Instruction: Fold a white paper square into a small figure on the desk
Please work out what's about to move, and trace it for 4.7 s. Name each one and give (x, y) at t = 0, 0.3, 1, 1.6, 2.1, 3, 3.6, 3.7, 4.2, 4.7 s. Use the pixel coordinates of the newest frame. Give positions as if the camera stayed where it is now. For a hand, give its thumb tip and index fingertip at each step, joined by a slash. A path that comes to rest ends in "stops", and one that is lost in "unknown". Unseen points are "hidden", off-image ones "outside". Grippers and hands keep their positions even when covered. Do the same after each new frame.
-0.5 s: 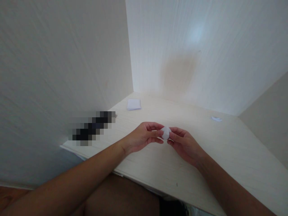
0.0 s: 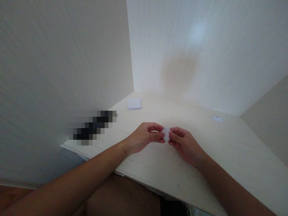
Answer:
left hand: (164, 136)/(164, 131) (165, 135)/(164, 131) (167, 133)/(164, 132) (169, 136)/(170, 130) (169, 135)/(168, 135) (167, 136)/(167, 128) (166, 132)/(166, 125) (165, 131)/(166, 124) (164, 136)/(165, 127) (164, 137)/(164, 130)
right hand: (170, 134)/(169, 133) (169, 133)/(169, 132) (166, 133)/(165, 134) (166, 136)/(169, 134) (168, 138)/(170, 136) (171, 135)/(173, 134) (171, 129)/(170, 132) (172, 129)/(170, 132) (169, 135)/(168, 138) (166, 136)/(166, 140)

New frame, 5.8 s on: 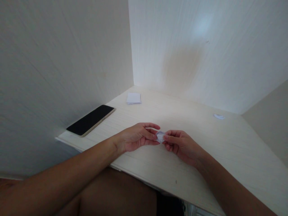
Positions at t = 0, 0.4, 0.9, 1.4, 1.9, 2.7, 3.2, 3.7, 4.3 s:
left hand: (158, 140)/(159, 129) (161, 138)/(159, 129) (164, 140)/(164, 133) (165, 136)/(162, 133) (164, 135)/(164, 132) (162, 134)/(165, 125) (163, 133)/(164, 127) (164, 135)/(162, 130) (163, 138)/(160, 132)
right hand: (163, 138)/(164, 139) (161, 136)/(163, 141) (162, 137)/(163, 140) (161, 136)/(161, 138) (161, 136)/(162, 138) (169, 135)/(167, 131) (166, 134)/(164, 130) (163, 137)/(160, 133) (160, 135)/(162, 137)

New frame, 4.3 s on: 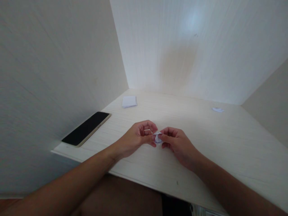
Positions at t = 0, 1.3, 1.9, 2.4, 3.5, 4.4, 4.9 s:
small folded white paper figure: (158, 137) (162, 137) (167, 134) (168, 149) (161, 135) (163, 138) (161, 141)
left hand: (159, 139)/(156, 133) (162, 136)/(159, 132) (164, 141)/(167, 129) (160, 150)/(161, 153) (151, 138)/(158, 141) (156, 137)/(161, 135) (153, 148)/(161, 146)
right hand: (156, 136)/(159, 138) (161, 136)/(161, 134) (173, 135)/(171, 137) (174, 145)/(175, 148) (163, 144)/(162, 138) (166, 137)/(162, 135) (164, 144)/(162, 142)

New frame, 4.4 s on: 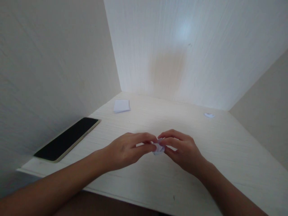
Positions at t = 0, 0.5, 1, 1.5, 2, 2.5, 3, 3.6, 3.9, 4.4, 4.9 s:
small folded white paper figure: (158, 148) (157, 153) (155, 159) (154, 164) (154, 163) (155, 142) (156, 142) (157, 142) (156, 143) (154, 142) (156, 141)
left hand: (151, 148)/(156, 145) (149, 161)/(156, 158) (147, 162)/(155, 162) (149, 163)/(153, 164) (145, 161)/(154, 165) (148, 148)/(150, 148) (156, 141)/(156, 140) (157, 146)/(156, 144) (154, 149)/(156, 142) (152, 147)/(156, 136) (156, 147)/(159, 138)
right hand: (162, 147)/(158, 145) (160, 155)/(158, 154) (161, 157)/(155, 163) (160, 159)/(155, 165) (158, 157)/(155, 161) (161, 147)/(157, 149) (168, 143)/(161, 148) stops

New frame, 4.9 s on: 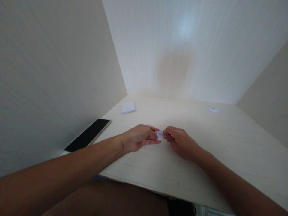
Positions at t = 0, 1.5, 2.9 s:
small folded white paper figure: (159, 135) (160, 135) (181, 133)
left hand: (160, 140)/(162, 133) (160, 134)/(160, 132) (172, 133)/(176, 136)
right hand: (169, 137)/(165, 140) (168, 137)/(163, 139) (187, 136)/(186, 137)

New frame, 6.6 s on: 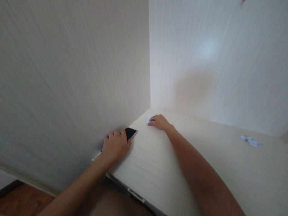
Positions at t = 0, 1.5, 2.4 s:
white paper square: (150, 119) (150, 121) (157, 111)
left hand: (131, 139)/(124, 132) (115, 172)/(120, 169) (151, 123)/(150, 124)
right hand: (148, 124)/(149, 122) (150, 122)/(148, 122) (158, 106)/(160, 104)

